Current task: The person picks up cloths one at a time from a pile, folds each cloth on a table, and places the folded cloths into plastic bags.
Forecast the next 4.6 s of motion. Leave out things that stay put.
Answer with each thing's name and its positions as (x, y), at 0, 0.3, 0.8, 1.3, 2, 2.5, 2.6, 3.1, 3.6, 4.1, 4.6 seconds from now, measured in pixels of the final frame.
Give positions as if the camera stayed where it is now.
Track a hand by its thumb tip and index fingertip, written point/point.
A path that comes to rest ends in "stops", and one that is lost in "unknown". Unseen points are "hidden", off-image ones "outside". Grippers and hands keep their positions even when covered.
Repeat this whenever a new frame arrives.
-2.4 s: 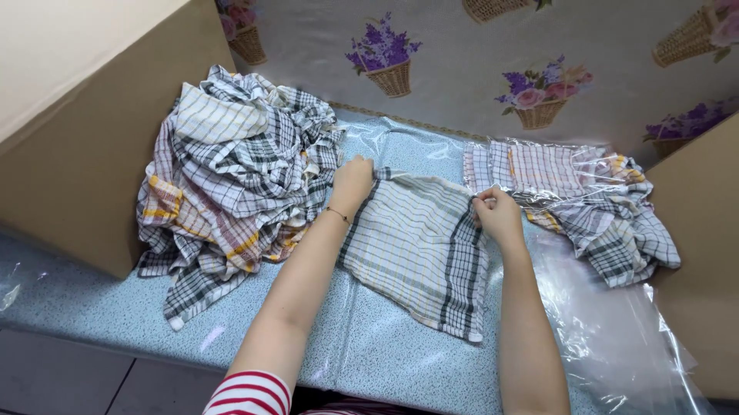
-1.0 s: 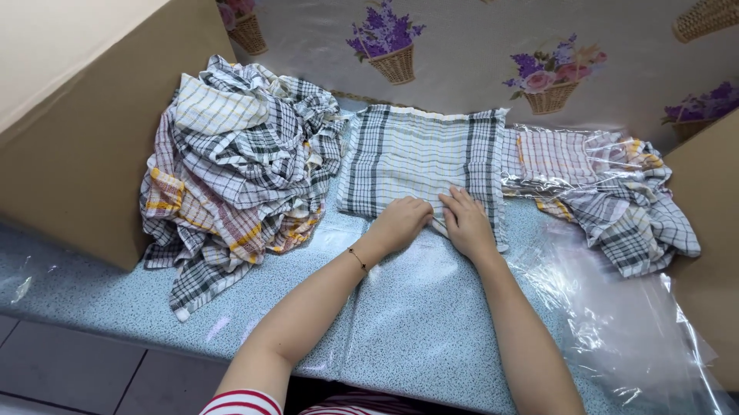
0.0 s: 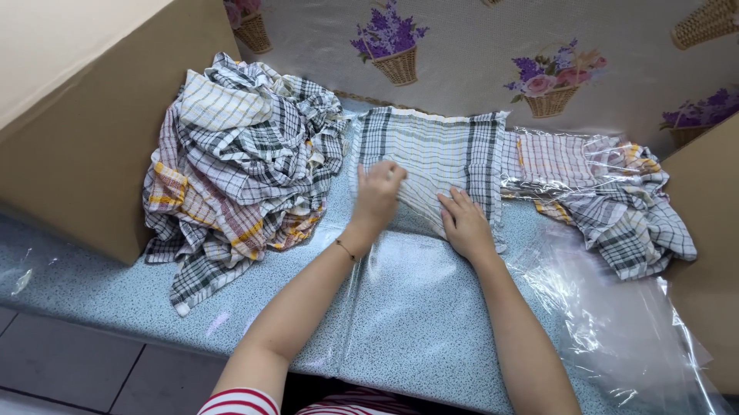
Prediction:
white and dark green plaid cloth: (430, 173) (428, 175) (426, 176) (421, 175) (424, 176) (425, 192) (423, 191) (421, 188) (415, 187) (415, 184) (423, 177)
left hand: (388, 184)/(405, 180) (333, 167)/(349, 150) (363, 184)/(363, 184) (347, 181)/(333, 170) (397, 197)/(375, 174) (400, 215)/(376, 181) (411, 207)/(404, 178) (392, 195)/(371, 173) (429, 245)/(424, 243) (423, 246)/(418, 236) (372, 204)/(379, 197)
right hand: (442, 210)/(437, 195) (443, 210)/(438, 196) (442, 210)/(439, 196) (443, 213)/(441, 197) (436, 223)/(451, 202) (433, 229)/(450, 210) (437, 213)/(453, 194) (430, 225)/(448, 203) (454, 276)/(461, 259) (477, 241)/(478, 243) (506, 212)/(508, 198)

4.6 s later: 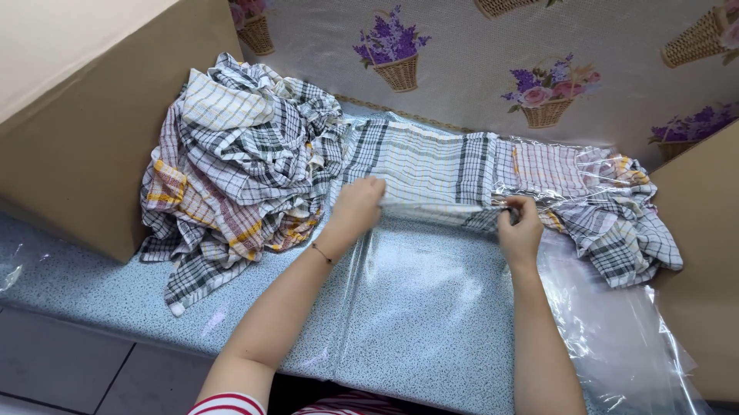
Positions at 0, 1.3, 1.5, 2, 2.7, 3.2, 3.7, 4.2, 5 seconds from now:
white and dark green plaid cloth: (423, 180) (421, 185) (423, 184) (423, 192) (424, 212) (422, 207) (424, 205) (419, 205) (419, 224)
left hand: (372, 205)/(379, 198) (354, 173)/(347, 176) (355, 186)/(358, 174) (354, 185)/(344, 195) (368, 186)/(361, 214) (406, 179)/(396, 161) (363, 136)/(364, 132) (352, 127)/(352, 127) (371, 173)/(370, 172)
right hand: (503, 216)/(505, 202) (503, 210)/(503, 198) (508, 211)/(510, 195) (501, 215)/(501, 201) (533, 213)/(501, 221) (414, 200)/(424, 186) (487, 155)/(491, 149) (502, 172)/(503, 163) (505, 184)/(504, 182)

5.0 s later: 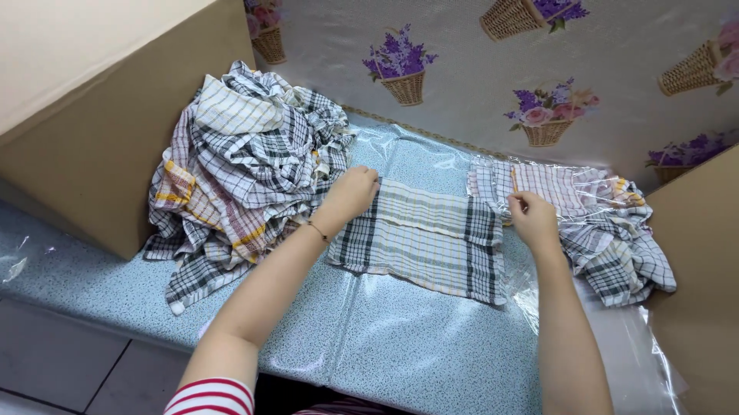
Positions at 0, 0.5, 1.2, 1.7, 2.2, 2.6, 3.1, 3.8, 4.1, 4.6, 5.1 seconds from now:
stack of folded cloths in clear plastic bags: (543, 190) (543, 190) (539, 186) (533, 184) (611, 157) (537, 180) (548, 177) (553, 194) (550, 184) (550, 180) (555, 198)
left hand: (376, 185)/(374, 185) (378, 195)/(376, 180) (459, 199)/(452, 190) (457, 232)/(462, 186) (469, 218)/(462, 201) (478, 205)/(467, 176) (498, 208)/(512, 161) (511, 179)/(496, 183) (521, 181)/(506, 163) (516, 183)/(498, 158) (509, 183)/(501, 177)
right hand: (507, 202)/(506, 201) (503, 217)/(508, 221) (552, 188)/(532, 206) (532, 182)/(524, 200) (577, 183)/(608, 184) (530, 207)/(563, 198) (518, 192)/(555, 182) (556, 202)/(541, 197) (557, 190)/(537, 194) (557, 185)/(524, 199) (513, 195)/(530, 188)

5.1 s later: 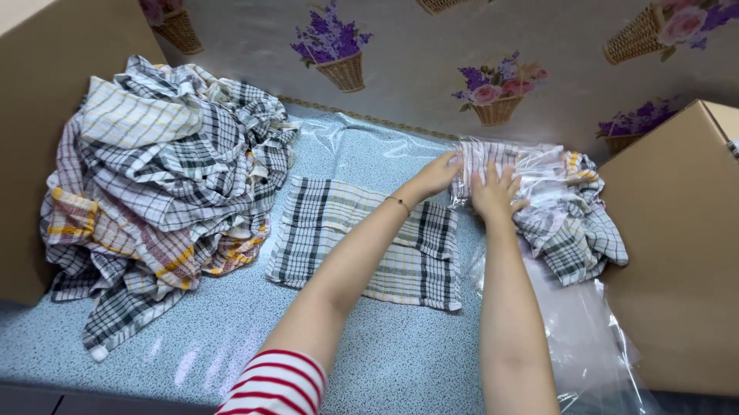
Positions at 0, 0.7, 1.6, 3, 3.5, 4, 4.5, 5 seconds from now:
white and dark green plaid cloth: (367, 242) (382, 244) (372, 233) (372, 234) (370, 228) (369, 230) (364, 229) (360, 219)
left hand: (467, 159)/(459, 152) (361, 195)/(359, 176) (344, 179)/(344, 167) (343, 173)/(334, 158) (375, 197)/(360, 174) (361, 191)/(349, 162) (398, 294)/(397, 285) (401, 245)/(401, 237)
right hand: (473, 170)/(490, 160) (465, 199)/(461, 197) (448, 206)/(453, 202) (456, 186)/(462, 171) (403, 203)/(418, 186) (408, 203)/(424, 181) (434, 242)/(432, 244) (425, 245)/(432, 241)

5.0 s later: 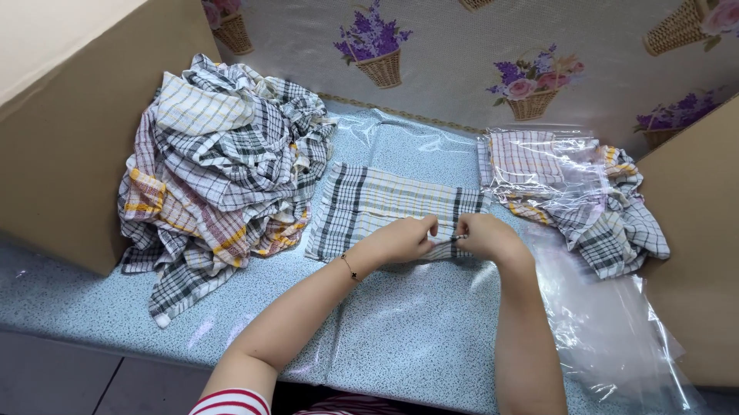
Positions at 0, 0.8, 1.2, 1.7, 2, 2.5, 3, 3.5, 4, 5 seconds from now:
white and dark green plaid cloth: (398, 216) (412, 211) (412, 207) (412, 206) (412, 204) (411, 203) (410, 205) (411, 204) (407, 203) (405, 200)
left hand: (432, 245)/(432, 237) (347, 201)/(353, 190) (333, 187)/(335, 185) (335, 178)/(334, 178) (334, 177)/(332, 180) (334, 173)/(330, 161) (372, 183)/(377, 180) (370, 180)/(371, 178) (400, 207)/(402, 194) (355, 181)/(359, 173)
right hand: (455, 247)/(462, 243) (486, 229)/(483, 219) (487, 220)/(490, 213) (489, 213)/(496, 208) (490, 211)/(498, 207) (491, 204)/(500, 204) (462, 207)/(458, 198) (465, 201)/(463, 199) (404, 216)/(406, 197) (430, 212)/(445, 192)

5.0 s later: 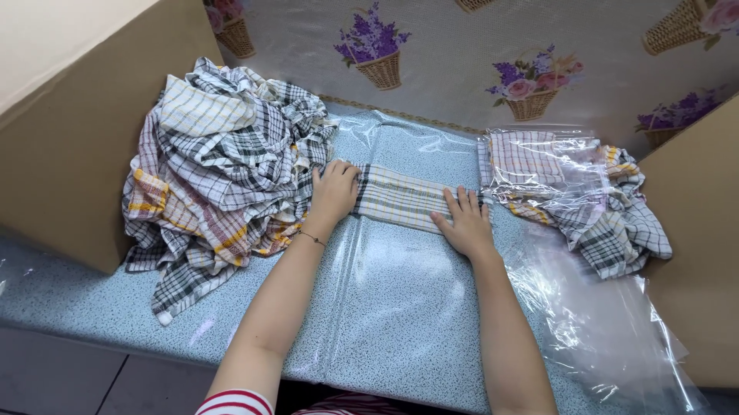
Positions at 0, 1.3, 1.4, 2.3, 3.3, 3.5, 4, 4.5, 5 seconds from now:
white and dark green plaid cloth: (404, 199) (406, 200) (406, 199) (415, 206) (426, 204) (425, 204) (426, 205) stops
left hand: (354, 181)/(359, 173) (402, 195)/(387, 173) (379, 181)/(366, 165) (359, 167)/(351, 153) (416, 215)/(392, 179) (395, 198)/(393, 179) (407, 211)/(409, 188) (419, 213)/(410, 186) (414, 215)/(402, 189)
right hand: (429, 210)/(445, 191) (429, 210)/(445, 191) (429, 210)/(445, 191) (354, 235)/(364, 208) (429, 205)/(433, 194) (430, 205)/(433, 194) (429, 205)/(433, 193) (476, 205)/(495, 215) (480, 198)/(489, 195)

